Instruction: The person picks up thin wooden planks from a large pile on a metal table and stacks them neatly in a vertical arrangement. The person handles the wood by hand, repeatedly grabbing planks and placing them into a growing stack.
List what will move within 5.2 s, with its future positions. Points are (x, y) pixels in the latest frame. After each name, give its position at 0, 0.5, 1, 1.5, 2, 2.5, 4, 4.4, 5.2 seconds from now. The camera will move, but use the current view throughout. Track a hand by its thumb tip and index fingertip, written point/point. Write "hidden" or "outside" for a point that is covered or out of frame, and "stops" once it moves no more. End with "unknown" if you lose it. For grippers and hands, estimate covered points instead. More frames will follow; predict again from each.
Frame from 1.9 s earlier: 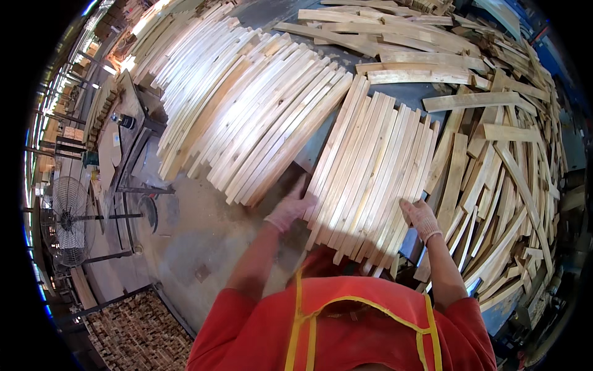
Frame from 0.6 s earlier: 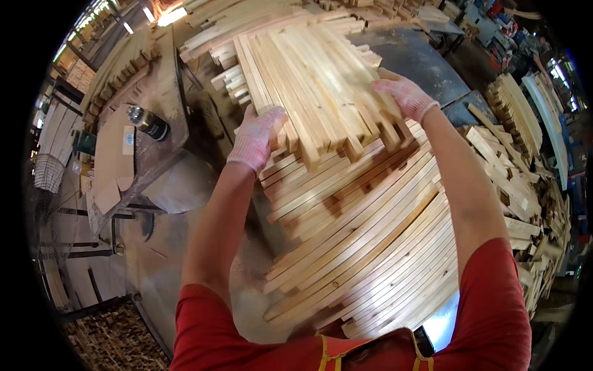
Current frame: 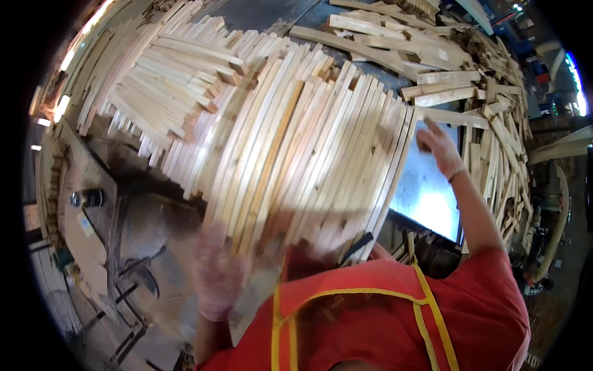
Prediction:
bundle of pale wooden planks: (352, 167) (336, 167) (351, 162) (357, 125) (178, 74) (162, 64) (151, 62) (151, 62) hidden
bundle of pale wooden planks: (283, 148) (283, 148) (283, 148) (283, 148) (283, 148) (283, 148) (371, 156) (283, 102) (187, 66)
left hand: (238, 254)/(226, 227) (258, 234)/(259, 226) (340, 192)/(316, 190) (349, 157)/(308, 130) (145, 71)/(143, 63) (131, 71)/(120, 73) (361, 194)/(331, 165) (261, 100)/(240, 62) (239, 158)/(231, 118)
right hand: (414, 131)/(414, 117) (362, 197)/(370, 187) (387, 182)/(384, 183) (395, 164)/(390, 157) (178, 93)/(179, 86) (157, 78)/(156, 81) (396, 181)/(391, 181) (348, 104)/(338, 109) (379, 99)/(384, 86)

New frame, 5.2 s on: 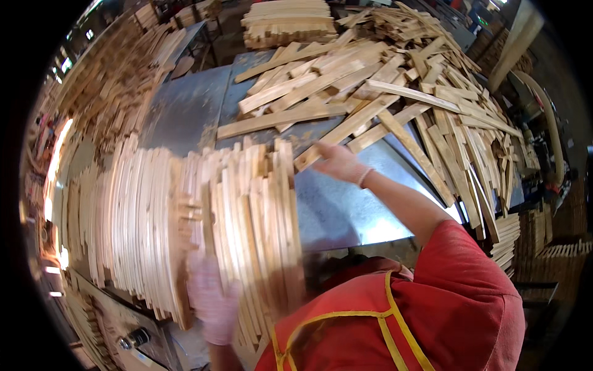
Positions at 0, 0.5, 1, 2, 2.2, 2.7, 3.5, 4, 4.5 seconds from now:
thin wooden plank: (347, 128) (359, 119) (335, 180) (308, 213) (308, 213) (308, 213) hidden hidden hidden
long wooden plank: (431, 100) (410, 94) (367, 136) (300, 217) (301, 221) (301, 221) hidden hidden hidden
thin wooden plank: hidden hidden (452, 145) (434, 167) (399, 140) (378, 185) (303, 214) hidden hidden
tan wooden plank: (417, 158) (417, 158) (417, 158) (417, 158) (423, 170) (382, 179) (311, 213) hidden hidden
thin wooden plank: (387, 126) (387, 126) (387, 126) (387, 126) (387, 126) (387, 126) (386, 132) (371, 187) (362, 218)
thin wooden plank: hidden hidden hidden hidden hidden hidden hidden (431, 169) (395, 201)
left hand: (232, 282)/(209, 257) (320, 161)/(307, 145) (344, 230)/(337, 232) (303, 273)/(292, 256) (322, 261)/(305, 243) (392, 227)/(363, 209) (322, 262)/(300, 245) (354, 250)/(336, 225) (365, 266)/(361, 251)
right hand: (314, 166)/(314, 146) (396, 107)/(395, 87) (380, 208)/(373, 200) (422, 180)/(416, 156) (402, 164)/(402, 139) (368, 180)/(363, 168) (369, 140)/(363, 135) (434, 183)/(443, 167) (403, 220)/(407, 200)

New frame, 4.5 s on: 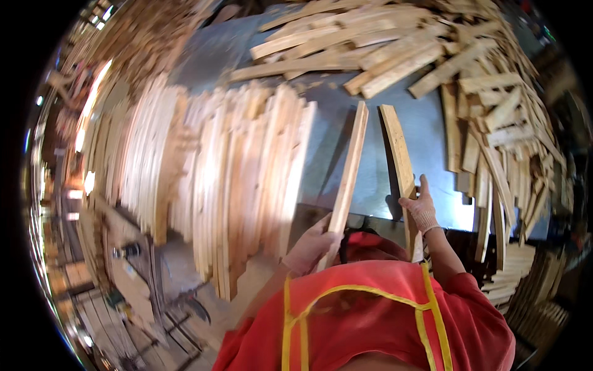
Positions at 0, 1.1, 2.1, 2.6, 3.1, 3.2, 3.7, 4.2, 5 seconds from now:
thin wooden plank: (347, 181) (294, 181) hidden hidden hidden hidden hidden hidden hidden
thin wooden plank: (404, 176) (302, 181) hidden hidden hidden hidden hidden hidden hidden
thin wooden plank: hidden (428, 159) (312, 176) hidden hidden hidden hidden hidden hidden
thin wooden plank: hidden hidden (481, 182) (461, 208) (376, 166) (336, 165) (299, 168) (299, 168) hidden
thin wooden plank: hidden hidden (505, 218) (505, 218) (484, 198) (490, 203) (402, 172) (310, 171) (316, 171)
thin wooden plank: hidden hidden (491, 113) (491, 113) (491, 113) (491, 113) (491, 113) (488, 122) (476, 100)
thin wooden plank: hidden hidden (501, 138) (501, 138) (501, 138) (501, 138) (501, 138) (505, 136) (487, 107)
left hand: (336, 233)/(341, 217) (237, 222)/(217, 204) (345, 228)/(343, 196) (415, 225)/(424, 199) (357, 227)/(348, 210) (326, 226)/(315, 207) (347, 209)/(337, 182) (307, 209)/(294, 186) (314, 208)/(303, 185)
right hand: (403, 199)/(415, 179) (431, 173)/(423, 145) (476, 173)/(480, 164) (478, 176)/(480, 166) (481, 228)/(484, 230) (481, 233)/(482, 235) (396, 175)/(394, 177) (473, 131)/(481, 123) (468, 142)/(485, 130)

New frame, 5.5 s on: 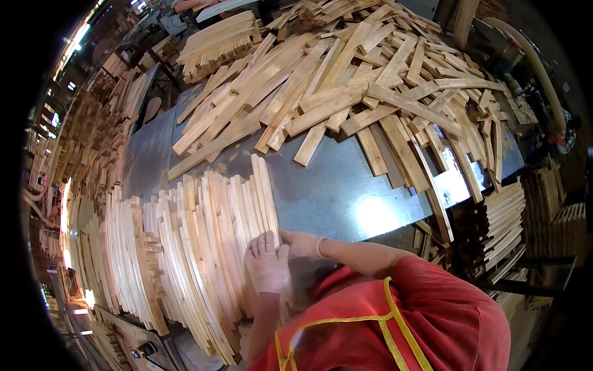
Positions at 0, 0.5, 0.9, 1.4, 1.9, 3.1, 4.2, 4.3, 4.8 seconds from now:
thin wooden plank: (389, 108) (389, 108) (329, 152) (323, 188) (283, 219) hidden hidden hidden hidden
thin wooden plank: hidden hidden hidden hidden hidden (419, 94) (290, 206) stops
thin wooden plank: hidden hidden hidden hidden hidden hidden (410, 129) (374, 118) (317, 117)
thin wooden plank: hidden hidden hidden hidden hidden hidden (352, 104) (352, 104) (318, 126)
left hand: (283, 250)/(266, 236) (284, 255)/(272, 237) (284, 256)/(270, 237) (291, 249)/(274, 232) (295, 247)/(277, 228) (293, 246)/(276, 228) (297, 243)/(281, 224) (297, 244)/(280, 225) (301, 241)/(285, 222)
right hand: (286, 247)/(284, 227) (410, 114)/(409, 98) (324, 157)/(311, 146) (309, 186)/(320, 160) (301, 121)/(299, 112) (413, 131)/(421, 124) (418, 155)/(422, 142) (394, 144)/(392, 129) (354, 136)/(344, 110)

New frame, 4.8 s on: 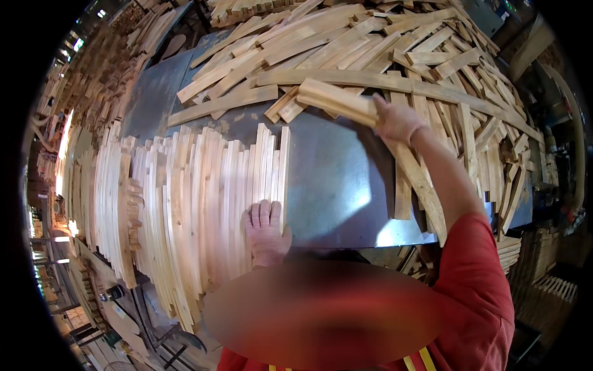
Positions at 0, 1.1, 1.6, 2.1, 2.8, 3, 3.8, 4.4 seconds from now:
thin wooden plank: (343, 98) (296, 194) (295, 190) (295, 190) hidden hidden hidden hidden
thin wooden plank: (341, 109) (302, 194) (302, 189) (302, 189) hidden hidden hidden hidden
thin wooden plank: hidden hidden (395, 104) (384, 158) (324, 202) (324, 202) (307, 193) hidden
thin wooden plank: hidden (399, 143) (399, 143) (399, 143) (398, 157) (399, 172) (316, 193) (311, 196)
tan wooden plank: hidden hidden hidden (261, 115) (261, 115) (261, 115) (261, 115) (278, 101)
left hand: (287, 228)/(275, 204) (307, 224)/(292, 199) (305, 229)/(292, 204) (305, 229)/(291, 203) (312, 227)/(297, 204) (314, 230)/(302, 203) (324, 235)/(314, 212) (320, 236)/(313, 214)
right hand: (377, 131)/(375, 99) (308, 232)/(311, 217) (403, 109)/(399, 90) (380, 172)/(375, 164) (392, 166)/(398, 142) (397, 169)/(398, 143) (328, 230)/(321, 219) (339, 119)/(334, 97)

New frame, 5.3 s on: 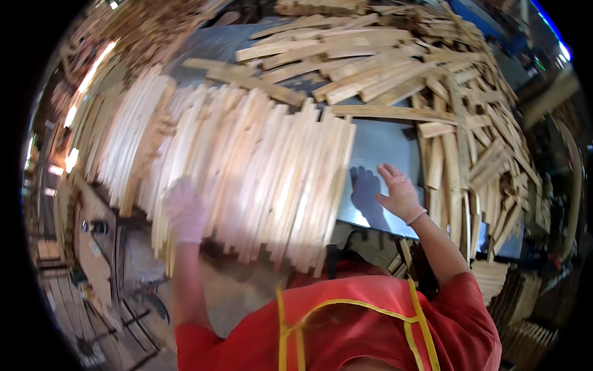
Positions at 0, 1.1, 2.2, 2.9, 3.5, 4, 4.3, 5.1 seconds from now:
thin wooden plank: hidden (344, 149) (332, 193) (332, 193) hidden hidden hidden hidden
thin wooden plank: hidden hidden (429, 171) (383, 158) (346, 199) hidden hidden hidden
bundle of pale wooden planks: hidden hidden hidden hidden (324, 197) (353, 189) (347, 190) (372, 195)
left hand: (198, 198)/(189, 184) (371, 197)/(347, 177) (217, 202)/(202, 178) (380, 212)/(368, 202) (280, 258)/(264, 250) (327, 263)/(322, 251) (335, 193)/(315, 190) (339, 191)/(327, 154)
right hand: (377, 195)/(379, 166) (365, 213)/(367, 178) (420, 192)/(434, 174) (415, 141)/(423, 122) (353, 207)/(354, 191) (369, 178)/(376, 167) (371, 171)/(377, 163) (404, 171)/(398, 157)

